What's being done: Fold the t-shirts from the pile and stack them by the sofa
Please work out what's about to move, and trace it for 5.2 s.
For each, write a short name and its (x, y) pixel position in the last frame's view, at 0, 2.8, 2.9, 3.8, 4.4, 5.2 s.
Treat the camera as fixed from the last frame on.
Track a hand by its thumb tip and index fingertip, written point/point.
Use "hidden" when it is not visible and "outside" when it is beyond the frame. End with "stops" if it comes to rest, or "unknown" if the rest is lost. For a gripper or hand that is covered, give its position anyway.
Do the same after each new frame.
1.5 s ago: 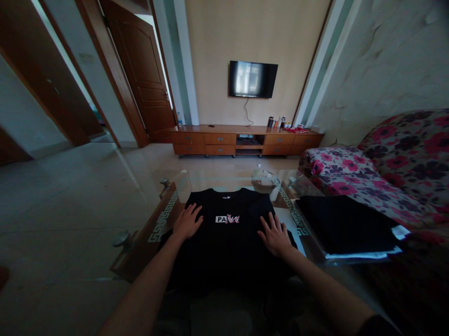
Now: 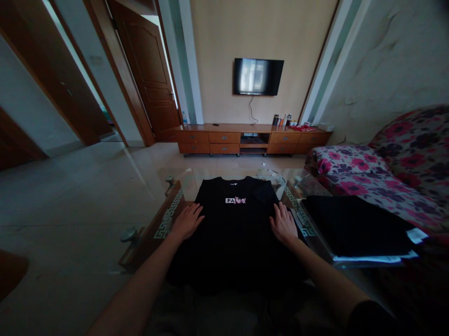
black t-shirt with pink and white logo: (236, 228) (241, 259) (241, 249) (243, 263) (252, 300) (244, 267)
left hand: (203, 217)/(204, 208) (159, 321)/(157, 317) unknown
right hand: (272, 218)/(276, 206) (343, 312)/(331, 311) (345, 304)/(333, 302) (355, 312)/(330, 281) (386, 318)/(359, 299) (302, 221)/(300, 222)

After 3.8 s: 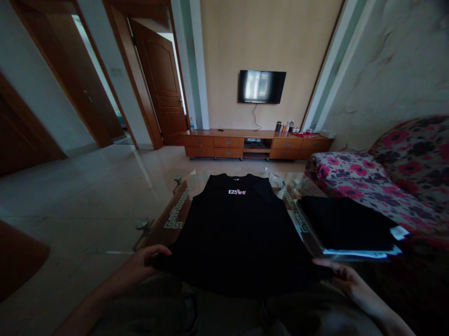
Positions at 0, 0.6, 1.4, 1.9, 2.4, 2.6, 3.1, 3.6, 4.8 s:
black t-shirt with pink and white logo: (239, 228) (245, 244) (239, 233) (235, 221) (238, 222) (238, 222) (237, 223) (235, 216) (235, 216)
left hand: (165, 268)/(171, 257) (151, 258)/(155, 252) (184, 213)/(183, 214) (182, 219)/(183, 214) (185, 217)/(186, 213) (184, 218)/(185, 214) (182, 220)/(183, 216) (203, 232)/(203, 220) (233, 239)/(236, 223)
right hand: (328, 280)/(313, 262) (348, 281)/(333, 272) (292, 213)/(291, 215) (287, 218)/(289, 213) (290, 219)/(287, 218) (291, 220)/(288, 219) (291, 221)/(287, 220) (265, 232)/(269, 221) (234, 230)/(239, 216)

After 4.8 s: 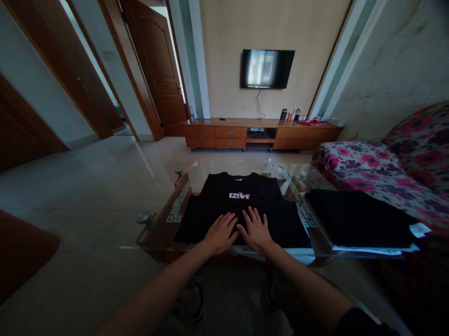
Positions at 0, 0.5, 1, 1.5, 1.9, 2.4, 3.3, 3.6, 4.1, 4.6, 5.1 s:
left hand: (238, 237)/(240, 219) (245, 240)/(244, 218) (210, 227)/(204, 210) (204, 225)/(198, 212) (203, 217)/(199, 204) (198, 225)/(194, 210) (209, 222)/(211, 209) (206, 205)/(204, 198) (210, 185)/(204, 180) (210, 181)/(205, 177) (200, 187)/(201, 184)
right hand: (238, 227)/(243, 212) (239, 227)/(240, 213) (279, 230)/(280, 215) (281, 227)/(288, 216) (273, 216)/(278, 205) (279, 225)/(282, 211) (269, 221)/(273, 209) (274, 207)/(279, 199) (273, 188)/(278, 185) unknown

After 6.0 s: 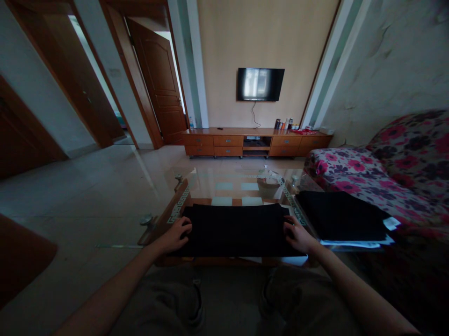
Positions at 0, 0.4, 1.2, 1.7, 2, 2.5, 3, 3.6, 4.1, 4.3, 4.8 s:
black t-shirt with pink and white logo: (236, 231) (237, 230) (235, 207) stops
left hand: (184, 237)/(189, 235) (185, 239)/(188, 237) (211, 218)/(209, 205) (235, 212)/(235, 200) (235, 216)/(236, 203) (226, 214)/(219, 203) (209, 215)/(206, 203) (209, 208)/(206, 199) (217, 214)/(220, 204) (220, 220)/(225, 210) (234, 230)/(238, 216)
right hand: (289, 238)/(286, 234) (290, 236)/(288, 235) (263, 219)/(267, 205) (236, 208)/(240, 198) (233, 211)/(236, 202) (244, 213)/(250, 203) (262, 213)/(268, 203) (263, 209)/(271, 199) (259, 212)/(263, 201) (254, 218)/(258, 207) unknown

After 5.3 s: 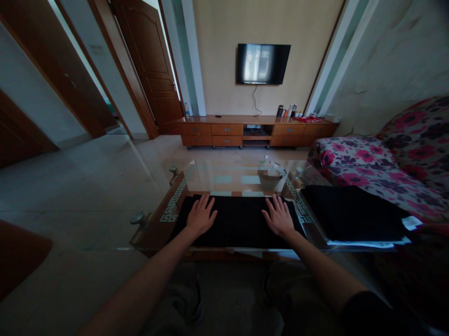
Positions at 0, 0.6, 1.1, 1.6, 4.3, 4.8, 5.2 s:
black t-shirt with pink and white logo: (238, 221) (238, 221) (236, 226) (248, 231) (242, 220) stops
left hand: (217, 213)/(217, 201) (195, 210)/(183, 205) (191, 214)/(186, 212) (207, 208)/(205, 200) unknown
right hand: (263, 213)/(267, 201) (275, 210)/(282, 200) (276, 211)/(283, 202) (242, 211)/(240, 207) (260, 215)/(258, 209) (266, 217)/(262, 207) (266, 216)/(263, 208)

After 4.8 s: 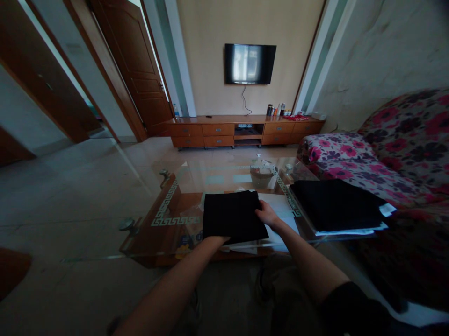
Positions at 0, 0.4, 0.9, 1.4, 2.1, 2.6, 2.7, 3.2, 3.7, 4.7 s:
black t-shirt with pink and white logo: (233, 217) (233, 216) (233, 216) (233, 216) (231, 222) (227, 229) (228, 228) (229, 231) stops
right hand: (257, 213)/(253, 204) (257, 212)/(254, 205) (256, 210)/(254, 205) (254, 210)/(253, 205) (250, 207)/(252, 210) (250, 214)/(249, 210) (250, 212)/(247, 208) (252, 213)/(250, 201) (251, 215)/(250, 202) (254, 209)/(250, 202)

